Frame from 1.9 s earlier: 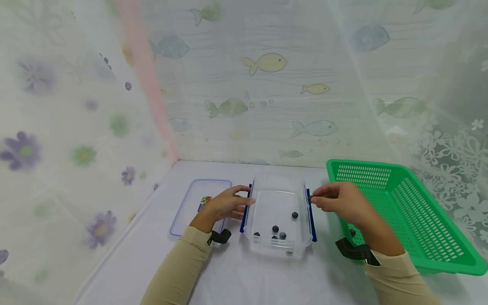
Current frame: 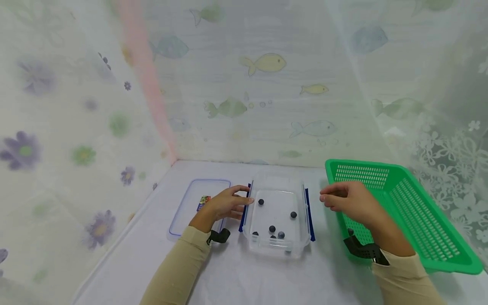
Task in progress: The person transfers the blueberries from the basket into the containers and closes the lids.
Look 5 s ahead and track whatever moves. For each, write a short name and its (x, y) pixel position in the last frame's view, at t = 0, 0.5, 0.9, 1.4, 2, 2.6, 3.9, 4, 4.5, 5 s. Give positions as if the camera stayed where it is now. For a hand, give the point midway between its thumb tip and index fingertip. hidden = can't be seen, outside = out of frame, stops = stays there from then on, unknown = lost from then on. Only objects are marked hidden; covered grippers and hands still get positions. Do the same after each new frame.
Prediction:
blueberry: (350, 232) (350, 232) (350, 232) (350, 232) (350, 232) (350, 232) (352, 220) (353, 220) (351, 208) (347, 199)
right hand: (317, 197) (327, 200) (341, 200) (353, 206) (356, 215) (354, 222) (350, 220) (350, 220) (347, 208) (344, 197)

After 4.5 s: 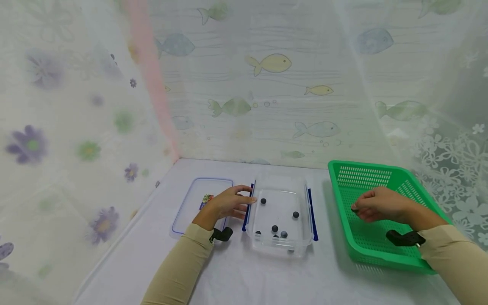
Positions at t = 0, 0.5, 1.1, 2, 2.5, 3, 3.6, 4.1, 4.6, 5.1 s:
blueberry: (355, 208) (350, 200) (343, 195) (333, 190) (321, 193) (314, 196) (315, 199) (294, 230) stops
right hand: (350, 208) (347, 198) (341, 194) (332, 189) (318, 192) (310, 195) (307, 198) (307, 198) (309, 198) (315, 198)

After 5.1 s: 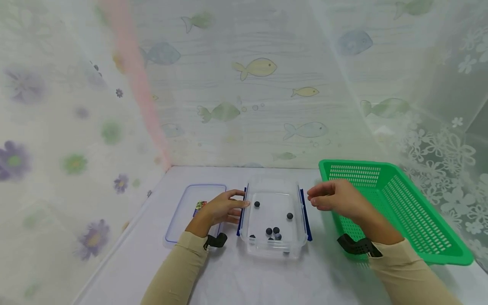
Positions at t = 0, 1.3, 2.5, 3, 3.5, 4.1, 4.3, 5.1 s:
blueberry: hidden hidden hidden hidden hidden (343, 224) (343, 219) (340, 204)
right hand: (307, 198) (350, 207) (350, 236) (349, 236) (341, 228) (342, 222) (343, 219) (340, 203)

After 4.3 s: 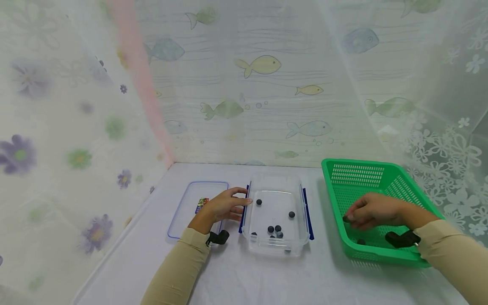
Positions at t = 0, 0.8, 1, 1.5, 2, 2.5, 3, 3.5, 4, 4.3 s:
blueberry: (345, 219) (342, 203) (338, 202) (322, 198) (308, 197) (303, 195) (288, 227) stops
right hand: (345, 218) (342, 203) (338, 202) (322, 198) (308, 196) (303, 195) (308, 193) (321, 195) (338, 200) (344, 204)

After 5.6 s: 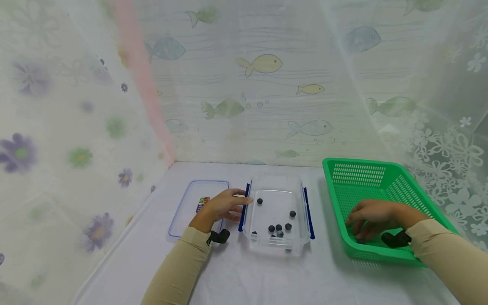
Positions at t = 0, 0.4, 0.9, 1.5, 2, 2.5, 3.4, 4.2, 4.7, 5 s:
blueberry: (361, 241) hidden hidden hidden (351, 227) (347, 211) (300, 196) (294, 192) (289, 195) (289, 195)
right hand: (346, 223) (349, 233) (349, 232) (356, 233) (349, 224) (346, 211) (300, 194) (294, 191) (292, 191) (287, 195)

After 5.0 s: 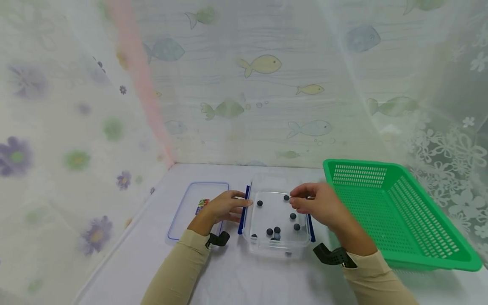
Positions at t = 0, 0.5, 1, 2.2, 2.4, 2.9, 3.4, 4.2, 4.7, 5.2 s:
clear blue-rimmed lid with label: (199, 211) (199, 211) (199, 211) (199, 211) (199, 211) (200, 212) (199, 211) (203, 197) (221, 193) (245, 194)
left hand: (247, 198) (237, 189) (206, 184) (181, 195) unknown
right hand: (288, 198) (270, 202) (238, 199) (211, 212) (208, 214) (208, 214) (205, 211) (210, 200) (235, 197) (263, 200)

